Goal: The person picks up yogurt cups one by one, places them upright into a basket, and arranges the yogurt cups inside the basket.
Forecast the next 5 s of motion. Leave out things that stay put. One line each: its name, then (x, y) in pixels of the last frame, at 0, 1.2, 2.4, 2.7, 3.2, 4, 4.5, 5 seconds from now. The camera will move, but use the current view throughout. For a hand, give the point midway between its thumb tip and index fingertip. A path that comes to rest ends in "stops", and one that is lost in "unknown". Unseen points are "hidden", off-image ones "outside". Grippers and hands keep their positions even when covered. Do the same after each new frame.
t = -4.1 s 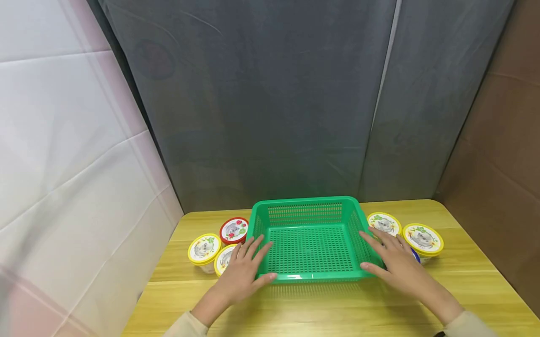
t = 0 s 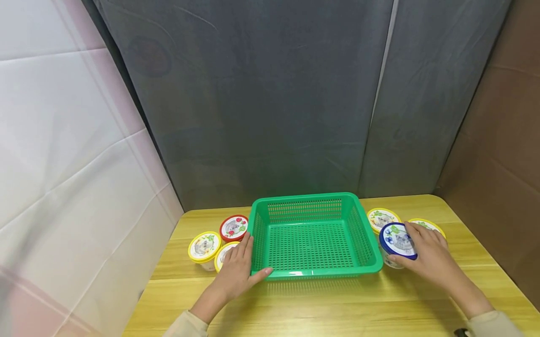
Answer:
yogurt cup with blue-rimmed lid: (397, 244) (390, 224) (342, 227) (330, 231) (312, 237) (288, 242) (281, 246) (275, 248)
right hand: (383, 239) (376, 219) (327, 222) (314, 226) (297, 234) (274, 240) (266, 244) (261, 246)

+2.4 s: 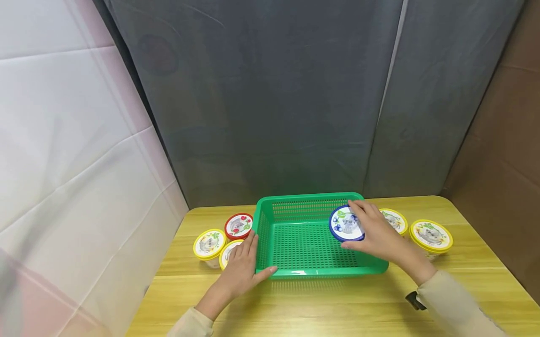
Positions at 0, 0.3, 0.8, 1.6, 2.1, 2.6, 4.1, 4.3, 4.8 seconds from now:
yogurt cup with blue-rimmed lid: (348, 227) (335, 230) (317, 237) (293, 241) (285, 245) (279, 247) (276, 250) stops
right hand: (332, 222) (319, 226) (301, 233) (278, 239) (270, 242) (265, 245) stops

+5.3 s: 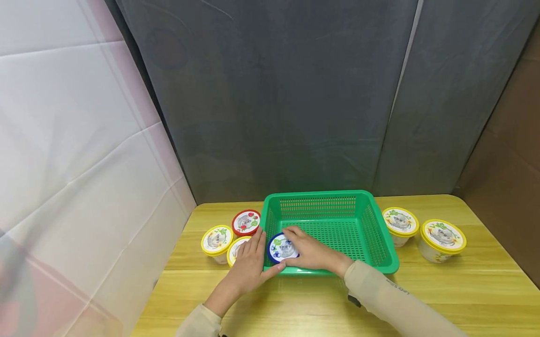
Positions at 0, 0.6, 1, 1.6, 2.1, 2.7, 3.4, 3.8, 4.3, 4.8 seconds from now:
right hand: (270, 243) (269, 243) (269, 242) (280, 232) (295, 226) (321, 222) (362, 217) (383, 214) (404, 215) (417, 219)

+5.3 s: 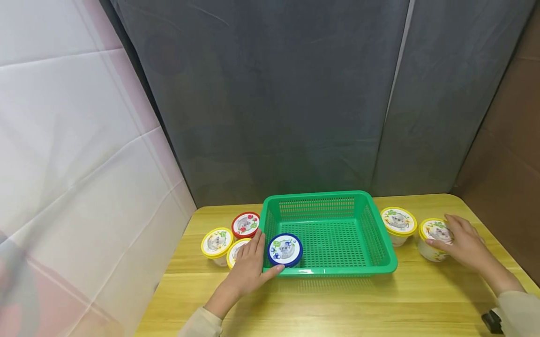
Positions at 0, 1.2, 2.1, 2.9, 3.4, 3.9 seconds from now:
yogurt cup with yellow-rimmed lid: (440, 239) hidden (440, 237) (443, 234) (444, 231) (444, 226)

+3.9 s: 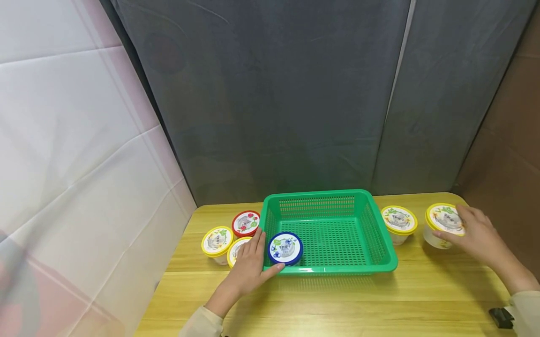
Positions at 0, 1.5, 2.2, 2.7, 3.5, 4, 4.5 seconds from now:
yogurt cup with yellow-rimmed lid: (445, 225) (427, 211) (414, 206) (401, 207) (376, 215) (356, 223) (337, 232)
right hand: (431, 216) (413, 203) (401, 200) (388, 202) (361, 210) (339, 218) (321, 227)

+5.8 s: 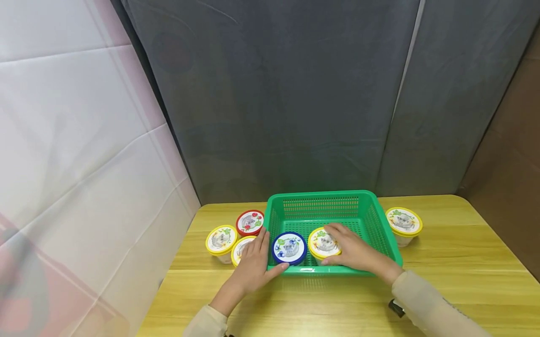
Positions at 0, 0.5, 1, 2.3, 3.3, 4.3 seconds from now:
right hand: (311, 241) (309, 242) (310, 243) (308, 244) (320, 228) (359, 205)

